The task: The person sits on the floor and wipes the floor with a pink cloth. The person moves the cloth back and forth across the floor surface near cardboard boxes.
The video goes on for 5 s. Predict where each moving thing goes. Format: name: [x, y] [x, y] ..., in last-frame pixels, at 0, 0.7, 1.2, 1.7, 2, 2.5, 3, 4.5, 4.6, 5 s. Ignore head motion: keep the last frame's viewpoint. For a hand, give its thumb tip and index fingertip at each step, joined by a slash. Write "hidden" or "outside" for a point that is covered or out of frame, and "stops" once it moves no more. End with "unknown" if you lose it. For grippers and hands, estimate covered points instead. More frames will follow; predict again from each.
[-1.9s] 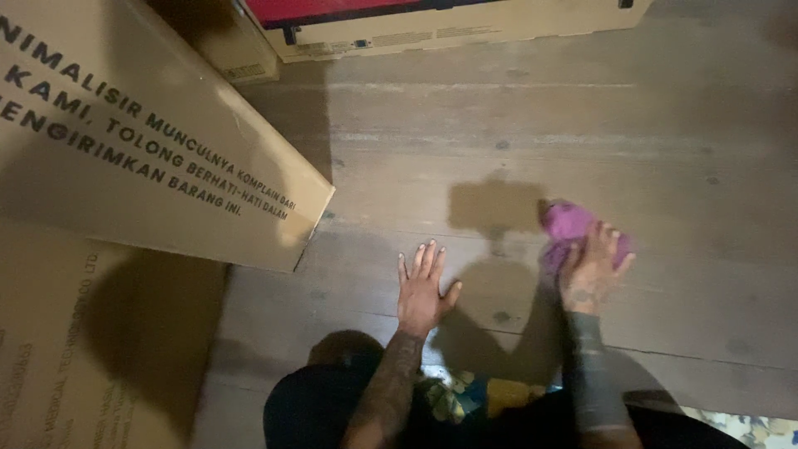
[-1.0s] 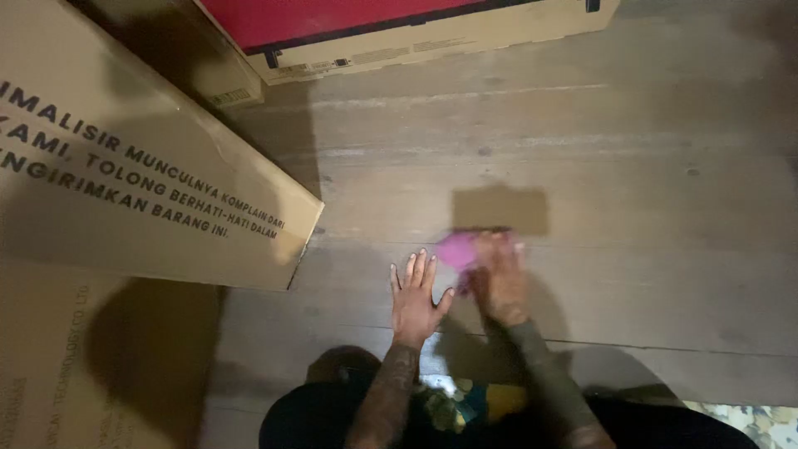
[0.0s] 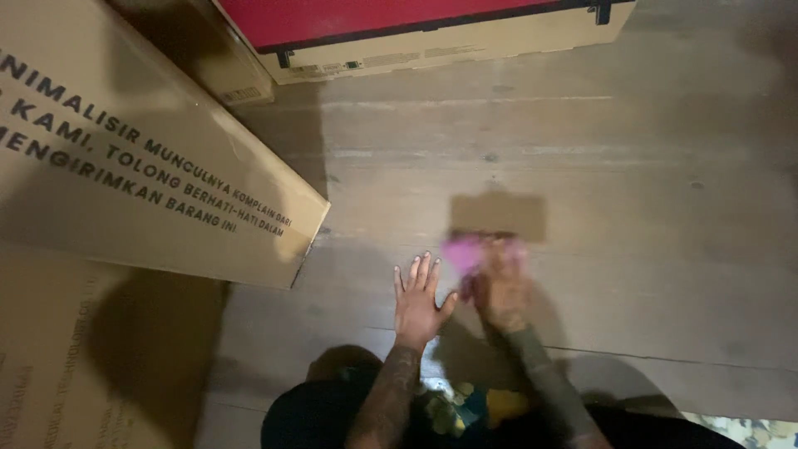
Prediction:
pink cloth: [480, 257] [475, 257] [463, 261] [467, 258] [553, 240] [551, 240] [561, 240] [472, 252] [451, 260] [524, 244]
right hand: [492, 265]/[500, 237] [479, 272]/[482, 243] [477, 276]/[470, 247] [472, 269]/[473, 241] [537, 260]/[557, 234] [533, 246]/[551, 223] [553, 249]/[571, 229] [483, 277]/[488, 245] [471, 267]/[466, 243] [525, 261]/[530, 234]

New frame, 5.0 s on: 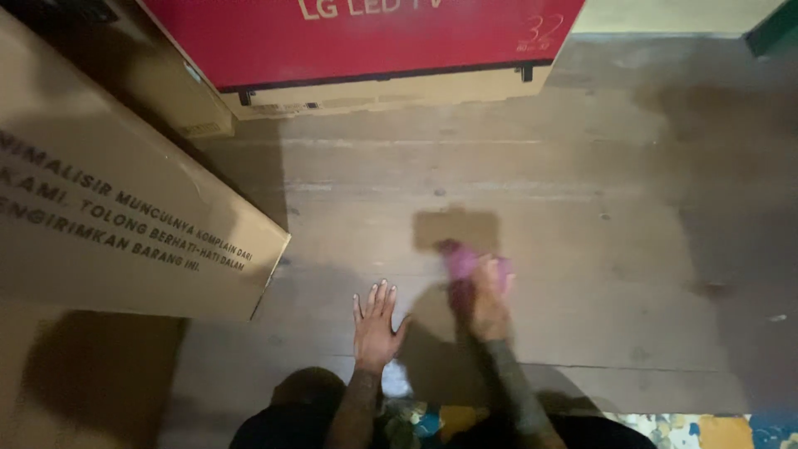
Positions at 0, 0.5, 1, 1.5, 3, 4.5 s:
pink cloth: [473, 271] [495, 259] [445, 292] [423, 300] [537, 252] [497, 254]
left hand: [412, 317]/[396, 287] [406, 314]/[389, 283] [399, 306]/[373, 280] stops
right hand: [474, 286]/[477, 262] [491, 273]/[494, 259] [468, 287]/[463, 268] [480, 283]/[478, 281] [529, 266]/[542, 244] [498, 261]/[521, 248]

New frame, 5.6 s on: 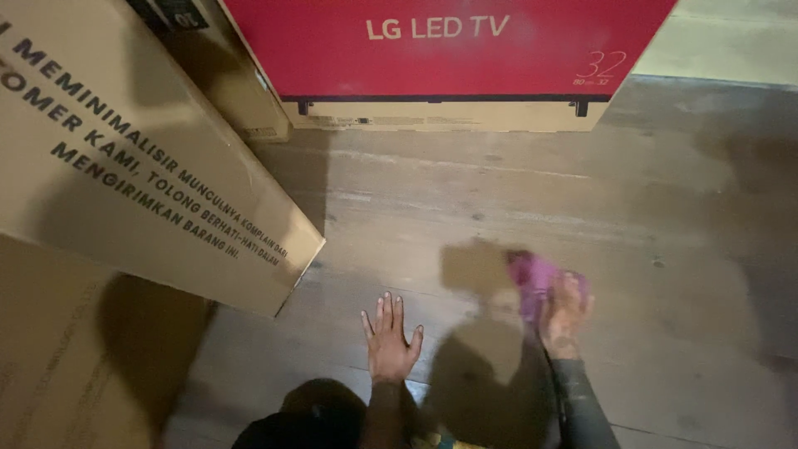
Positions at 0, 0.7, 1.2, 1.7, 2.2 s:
pink cloth: [544, 284] [526, 292] [533, 288] [542, 287] [532, 287]
right hand: [544, 297]/[555, 276] [511, 303]/[521, 277] [532, 303]/[535, 283] [544, 301]/[547, 278] [545, 288]/[548, 286]

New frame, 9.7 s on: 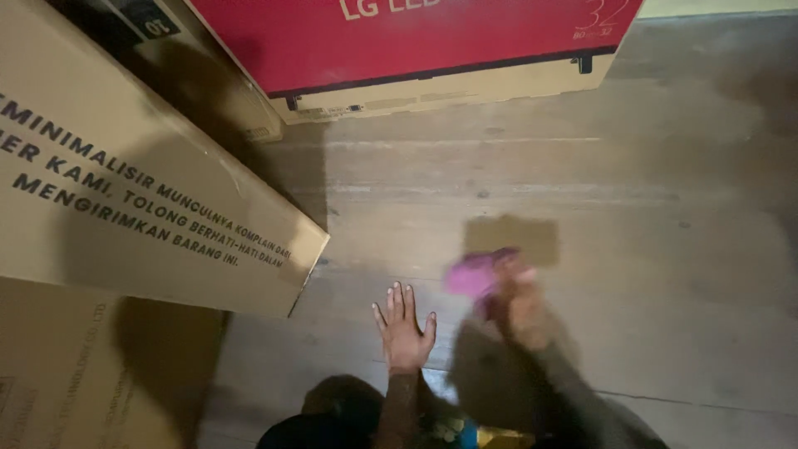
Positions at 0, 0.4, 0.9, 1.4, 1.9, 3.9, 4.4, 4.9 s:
pink cloth: [486, 277] [454, 289] [491, 271] [548, 255] [582, 250] [466, 276] [477, 271] [505, 260]
right hand: [504, 265]/[486, 244] [469, 309]/[469, 284] [507, 283]/[518, 258] [554, 267]/[573, 246] [563, 263]/[577, 240] [510, 281]/[493, 256] [507, 277]/[513, 255] [542, 270]/[529, 255]

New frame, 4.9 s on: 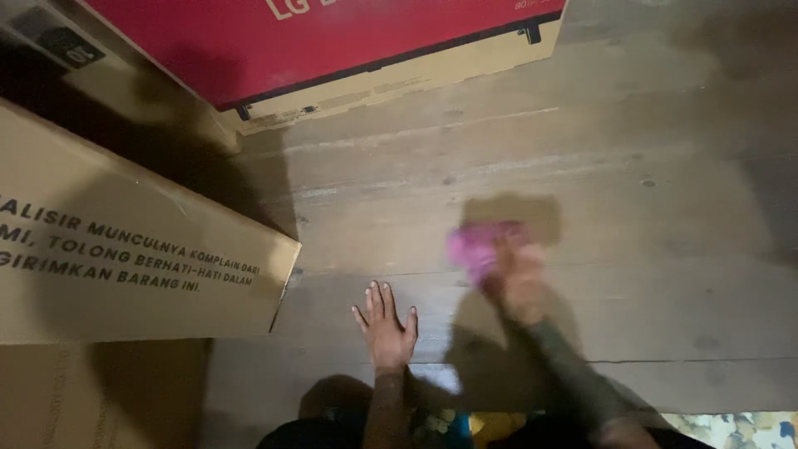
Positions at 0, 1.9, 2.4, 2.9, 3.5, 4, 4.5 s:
pink cloth: [486, 248] [495, 232] [472, 245] [437, 270] [436, 274] [433, 272] [475, 244]
right hand: [524, 253]/[508, 240] [499, 238]/[499, 217] [499, 245]/[485, 246] [457, 281]/[449, 258] [458, 280]/[454, 258] [462, 271]/[457, 249] [513, 245]/[503, 228]

